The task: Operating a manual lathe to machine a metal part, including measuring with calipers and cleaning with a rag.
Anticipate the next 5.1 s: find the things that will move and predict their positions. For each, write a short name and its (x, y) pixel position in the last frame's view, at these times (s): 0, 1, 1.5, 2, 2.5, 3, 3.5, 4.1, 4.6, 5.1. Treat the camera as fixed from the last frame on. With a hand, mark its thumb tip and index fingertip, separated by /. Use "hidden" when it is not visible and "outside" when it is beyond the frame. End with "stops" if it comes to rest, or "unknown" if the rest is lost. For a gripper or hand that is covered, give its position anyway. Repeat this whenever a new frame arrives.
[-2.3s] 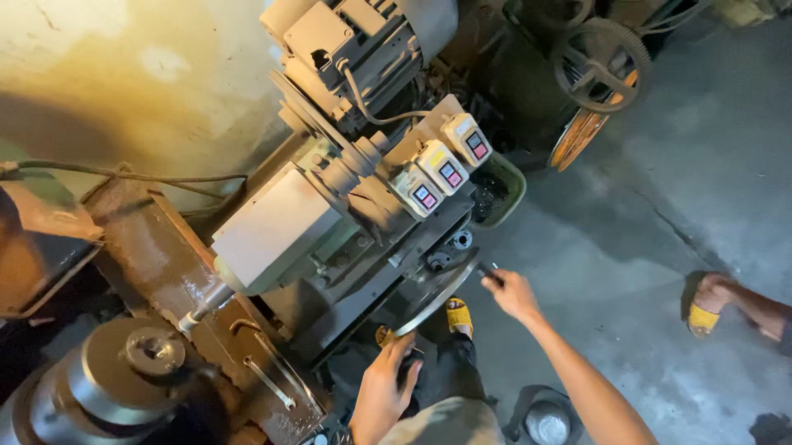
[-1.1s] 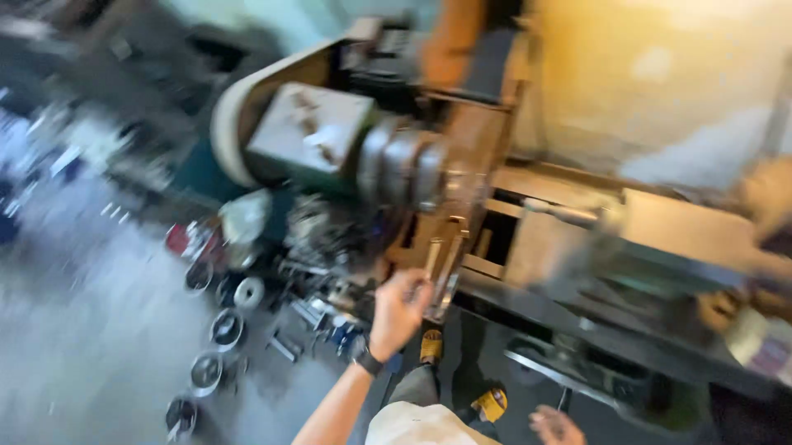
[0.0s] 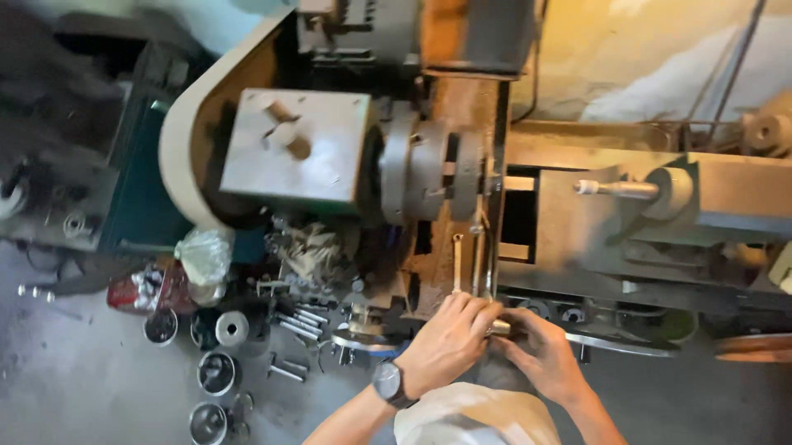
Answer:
round lathe chuck: (431, 167) (426, 184) (434, 180) (431, 182) (436, 175) (442, 169) (444, 157) (435, 167) (440, 166) (416, 157)
cylindrical metal plug gauge: (497, 328) (505, 184) stops
long metal wrench: (478, 253) (478, 253) (478, 253) (478, 253) (478, 253) (478, 253) (478, 253) (478, 253) (484, 278) (459, 285)
left hand: (480, 346)/(499, 307) (426, 137)/(432, 131) (428, 138)/(434, 132) (425, 148)/(423, 123) (426, 145)/(422, 121) (424, 145)/(422, 120) (422, 139)/(401, 110) (418, 147)/(394, 120) (419, 171)/(395, 135) (411, 233)/(392, 214)
right hand: (499, 340)/(500, 315) (503, 195)/(507, 175) (502, 191)/(508, 173) (527, 129)/(489, 131) (516, 122)/(466, 140) (513, 120)/(462, 141) (521, 150)/(519, 150) (475, 318)/(497, 299) (485, 290)/(479, 298) (471, 329)/(442, 317)

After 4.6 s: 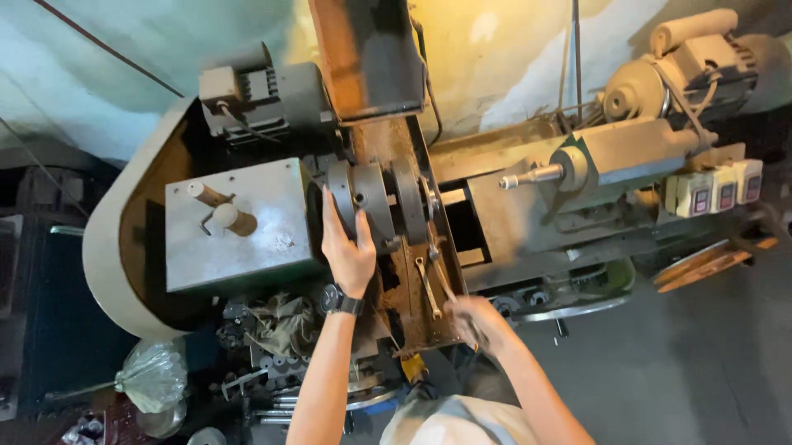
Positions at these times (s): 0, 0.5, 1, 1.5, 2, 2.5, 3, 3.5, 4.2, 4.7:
round lathe chuck: (377, 201) (350, 203) stops
long metal wrench: (448, 290) (430, 307) (417, 284) (416, 284) (420, 288) (413, 285) (413, 284) (417, 282) (421, 284) (446, 277)
left hand: (359, 212)/(326, 187) (373, 272)/(350, 261) (425, 187)/(427, 172) (425, 191)/(427, 183) (430, 191)/(429, 183) (428, 189)/(428, 182) (428, 186)/(426, 182) (428, 188)/(429, 182) (444, 191)/(433, 181) (432, 185)/(425, 183)
right hand: (453, 301)/(451, 311) (459, 342)/(428, 342) (423, 281)/(414, 273) (427, 286)/(415, 280) (429, 288)/(415, 289) (425, 286)/(410, 287) (417, 285)/(404, 289) (422, 284)/(407, 286) (445, 295)/(428, 303) (462, 294)/(462, 274)

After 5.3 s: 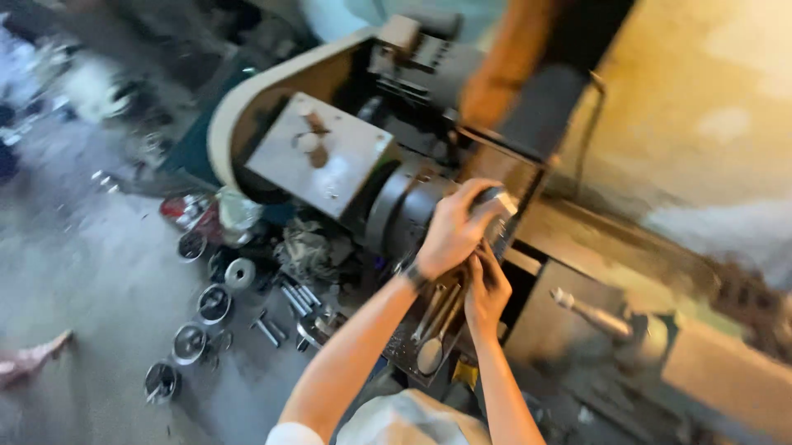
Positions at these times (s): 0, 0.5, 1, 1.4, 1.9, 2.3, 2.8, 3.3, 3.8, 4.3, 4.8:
cylindrical metal plug gauge: (497, 201) (299, 187) (269, 188) stops
short metal bushing: hidden (477, 246) (296, 180) (302, 173) stops
grey-green rag: (309, 253) (309, 253) (309, 253) (301, 231) (288, 235) (240, 285) (262, 335) (316, 326) (316, 358) (247, 366) (327, 363)
left hand: (500, 211)/(494, 193) (305, 188)/(291, 174) (307, 389)/(291, 376) (318, 433)/(309, 422) (200, 348)/(236, 302) (191, 323)/(189, 306) (182, 362)/(179, 334) (284, 444)/(276, 377) (344, 384)/(332, 371) (216, 398)/(211, 379) (271, 430)/(243, 417)
right hand: (474, 259)/(474, 248) (481, 254)/(487, 245) (311, 186)/(309, 159) (276, 234)/(285, 227) (129, 242)/(128, 217) (242, 380)/(237, 345) (297, 426)/(275, 409) (260, 339)/(257, 333) (252, 389)/(247, 365) outside/(260, 394) (336, 327)/(336, 316)

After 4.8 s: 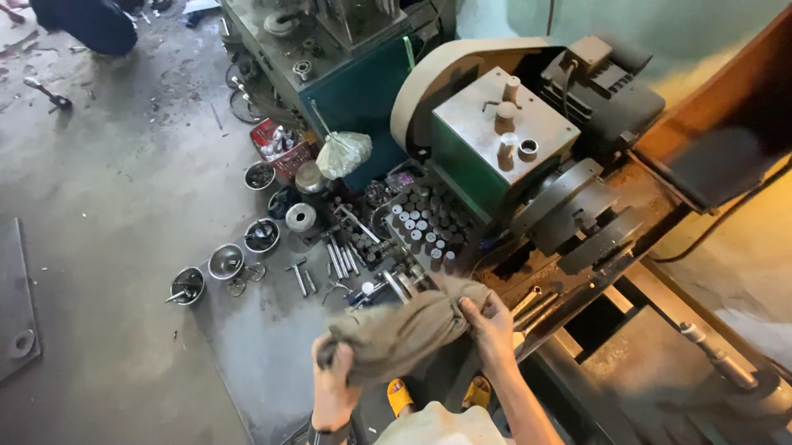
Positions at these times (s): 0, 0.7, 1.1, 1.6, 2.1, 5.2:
grey-green rag: (402, 331) (400, 380) (441, 318) (486, 298) (391, 323) (433, 330)
left hand: (358, 360)/(347, 334) (409, 442)/(413, 412) (445, 360)/(430, 295) (475, 372)/(455, 316) (397, 358)/(401, 336) (400, 342)/(381, 318)
right hand: (465, 298)/(464, 289) (434, 341)/(417, 318) (445, 350)/(437, 326) (490, 317)/(497, 303) (462, 315)/(439, 290) (461, 343)/(463, 321)

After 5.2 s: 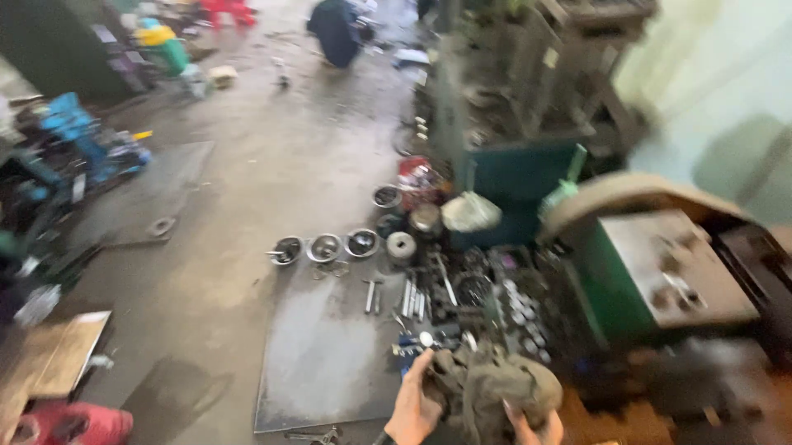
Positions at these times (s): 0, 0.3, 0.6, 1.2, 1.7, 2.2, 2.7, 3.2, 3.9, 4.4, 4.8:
curved hinged chuck guard: outside outside outside outside outside outside outside outside (766, 415) (777, 417) outside
grey-green rag: (489, 393) (480, 391) (460, 391) (442, 383) (388, 326) (545, 284) hidden hidden (526, 296) stops
left hand: (452, 385)/(444, 354) (448, 386)/(450, 356) (418, 352)/(447, 350) (407, 346)/(437, 345) (390, 333)/(404, 324) (581, 290)/(546, 246) outside outside (597, 413)/(632, 351) (581, 438)/(609, 382) outside
right hand: (509, 425)/(519, 404) (505, 402)/(516, 389) (496, 404)/(508, 381) (479, 393)/(495, 367) (383, 381)/(419, 337) outside outside unknown

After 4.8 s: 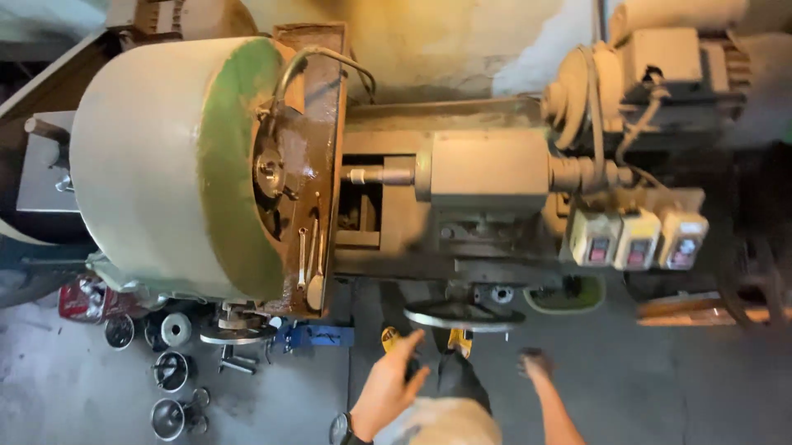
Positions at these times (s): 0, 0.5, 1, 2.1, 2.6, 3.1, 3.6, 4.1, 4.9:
large spoked handwheel: (464, 316) (477, 334) (492, 341) (469, 318) (493, 321) (493, 321) (493, 321) (481, 318) (488, 333)
sliding carriage with spindle and motor: (489, 167) (509, 199) (501, 196) (395, 153) (395, 153) (395, 153) (401, 149) (407, 153) (408, 156)
left hand: (420, 367)/(412, 330) (446, 359)/(442, 329) (443, 367)/(439, 336) (464, 332)/(463, 310) (523, 225)/(522, 198) (519, 229)/(520, 198) (445, 220)/(439, 179) (442, 227)/(449, 177) (443, 232)/(447, 182)
right hand: (518, 352)/(516, 349) (497, 355)/(503, 345) (472, 362)/(472, 361) (543, 296)/(542, 303) (552, 229)/(605, 206) (580, 212)/(589, 200) (566, 298)/(561, 305) (523, 328)/(524, 330) (452, 337)/(451, 347)

